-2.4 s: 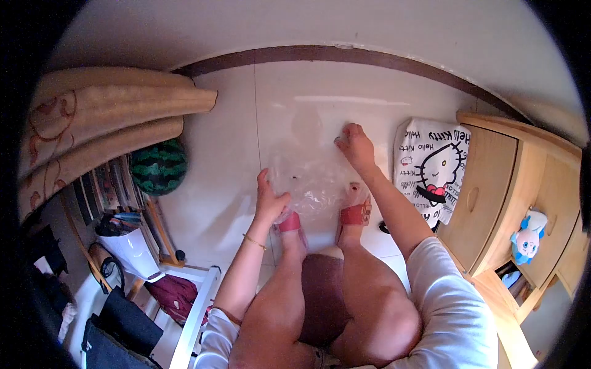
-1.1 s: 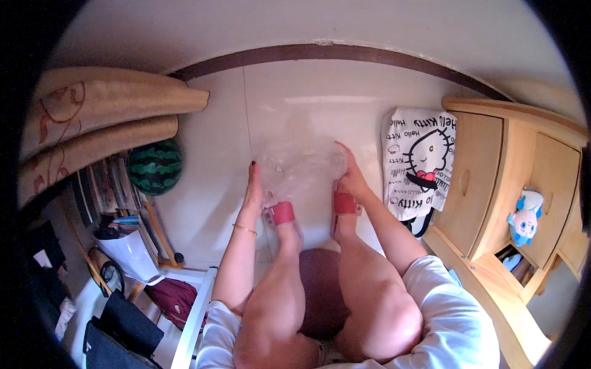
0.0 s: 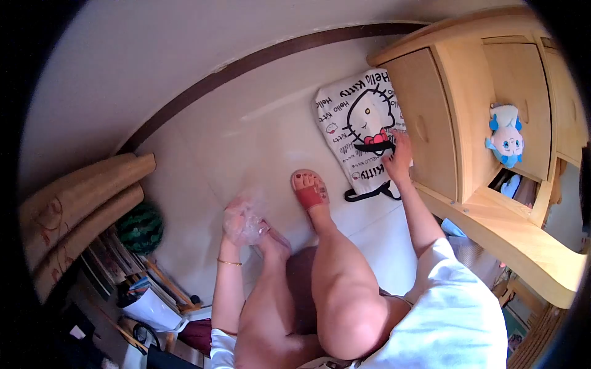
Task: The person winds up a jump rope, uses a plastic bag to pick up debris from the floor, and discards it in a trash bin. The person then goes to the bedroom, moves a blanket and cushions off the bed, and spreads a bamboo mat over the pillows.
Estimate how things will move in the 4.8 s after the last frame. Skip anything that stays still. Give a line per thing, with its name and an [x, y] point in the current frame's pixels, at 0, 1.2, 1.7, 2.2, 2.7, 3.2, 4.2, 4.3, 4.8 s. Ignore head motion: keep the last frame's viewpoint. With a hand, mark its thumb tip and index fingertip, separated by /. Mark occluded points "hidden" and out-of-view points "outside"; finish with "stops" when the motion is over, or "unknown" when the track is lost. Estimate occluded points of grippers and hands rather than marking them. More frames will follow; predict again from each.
clear plastic bag: [244, 222] [245, 219] [257, 160] outside hidden hidden hidden hidden hidden
white Hello Kitty tote bag: [362, 132] [366, 133] [389, 117] [537, 215] hidden hidden hidden hidden hidden
left hand: [243, 203]/[253, 193] [251, 206]/[255, 194] [261, 154]/[267, 148] [525, 319]/[526, 248] unknown
right hand: [388, 156]/[394, 132] [384, 167]/[382, 162] [412, 129]/[407, 130] [540, 218]/[527, 213] unknown

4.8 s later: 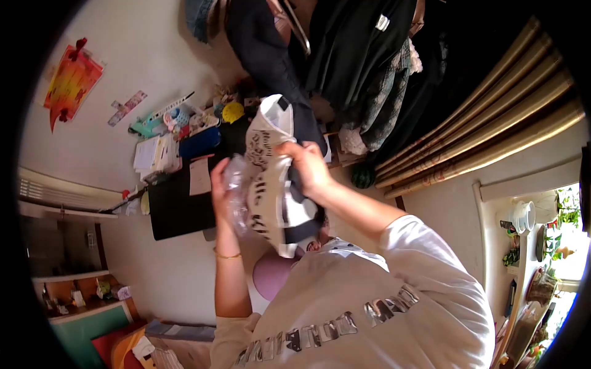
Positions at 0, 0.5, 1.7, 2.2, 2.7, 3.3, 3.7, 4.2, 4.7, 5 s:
clear plastic bag: [237, 192] [227, 160] [227, 169] [298, 301] [291, 352] [261, 368] outside outside [132, 361] [116, 352]
white Hello Kitty tote bag: [277, 180] [262, 154] [257, 169] [257, 169] [257, 169] hidden hidden hidden hidden hidden
left hand: [240, 183]/[227, 161] [223, 164]/[220, 147] [227, 161]/[240, 160] [281, 305]/[294, 299] [309, 350]/[309, 352] outside outside outside [132, 364]/[132, 359] [116, 354]/[117, 352]
right hand: [279, 149]/[277, 155] [273, 169]/[270, 171] [273, 223]/[287, 216] [293, 304]/[301, 295] [307, 355]/[311, 358] outside [239, 368]/outside outside [130, 358]/[132, 363] [116, 351]/[116, 353]

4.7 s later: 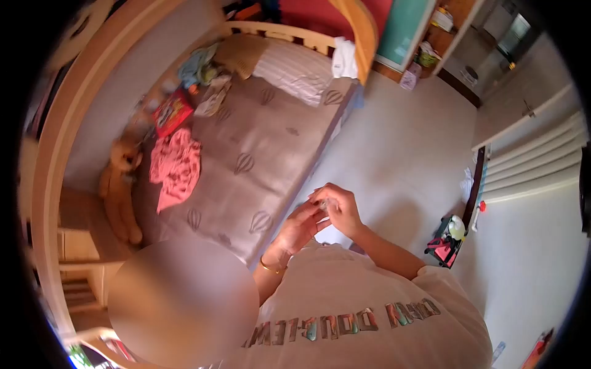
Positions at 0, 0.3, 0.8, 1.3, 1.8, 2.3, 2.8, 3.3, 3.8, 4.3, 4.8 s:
clear plastic bag: [322, 206] [364, 112] [429, 66] [470, 59] [483, 47] [494, 46] [496, 39] [497, 35] [487, 21] [480, 14] [469, 11]
left hand: [315, 204]/[326, 198] [359, 111]/[362, 111] [428, 67]/[430, 69] [469, 58]/[469, 60] [482, 47]/[482, 49] [492, 48]/[492, 48] [495, 38]/[495, 39] [497, 34]/[497, 35] [487, 21]/[487, 21] [480, 13]/[480, 13] [468, 10]/[468, 11]
right hand: [331, 202]/[318, 200] [366, 109]/[362, 109] [432, 65]/[429, 58] [472, 62]/[471, 58] [484, 47]/[485, 49] [496, 44]/[495, 44] [496, 38]/[497, 39] [497, 35]/[499, 37] [488, 21]/[489, 23] [481, 14]/[482, 15] [477, 12]/[477, 12]

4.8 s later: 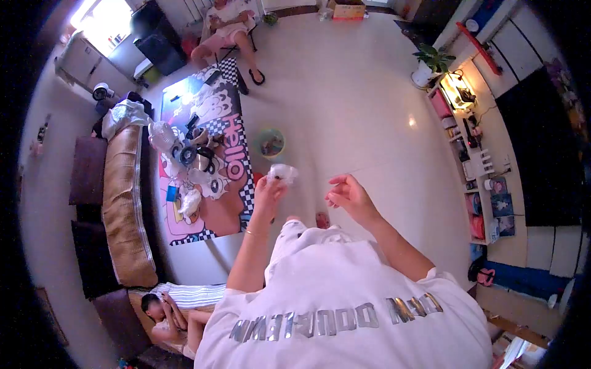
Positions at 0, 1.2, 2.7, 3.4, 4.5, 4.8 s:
left hand: [275, 179]/[275, 176] [290, 127]/[293, 127] outside outside outside outside
right hand: [331, 195]/[332, 184] [338, 136]/[339, 135] outside outside outside unknown

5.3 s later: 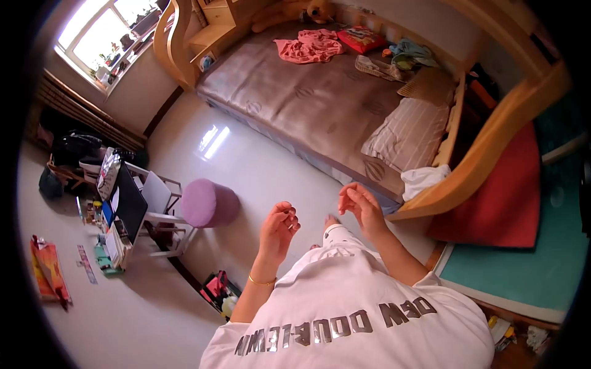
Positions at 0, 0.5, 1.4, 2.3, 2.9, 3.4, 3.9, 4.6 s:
left hand: [286, 215]/[289, 207] [233, 103]/[235, 99] [177, 71]/[179, 68] [204, 62]/[205, 62] [224, 62]/[224, 63] [242, 53]/[243, 52] [262, 47]/[260, 45] [262, 53]/[260, 49]
right hand: [351, 191]/[343, 195] [277, 63]/[272, 68] [204, 53]/[202, 59] [225, 65]/[226, 65] [257, 59]/[263, 61] [261, 58]/[273, 60] [262, 60]/[273, 62] [285, 43]/[291, 44]

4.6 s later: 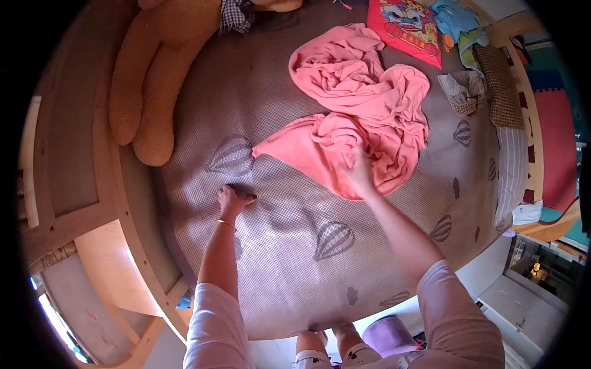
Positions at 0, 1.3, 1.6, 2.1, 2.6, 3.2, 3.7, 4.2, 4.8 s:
coral pink blanket: [360, 113] [352, 113] [354, 111] [355, 108] [415, 96] [409, 104] [415, 110] [419, 116] [435, 119]
left hand: [254, 199]/[225, 187] [248, 208]/[225, 195] [248, 208]/[226, 198] [349, 112]/[330, 86] [418, 75]/[407, 63] [399, 70]/[392, 63] [391, 71]/[387, 69] [388, 72]/[384, 72] [397, 68]/[393, 70]
right hand: [334, 162]/[350, 153] [356, 152]/[363, 141] [357, 148]/[364, 138] [360, 141]/[366, 130] [464, 117]/[468, 118] [446, 125]/[453, 123] [449, 128]/[453, 128] [447, 129]/[450, 130] [457, 109]/[458, 108]

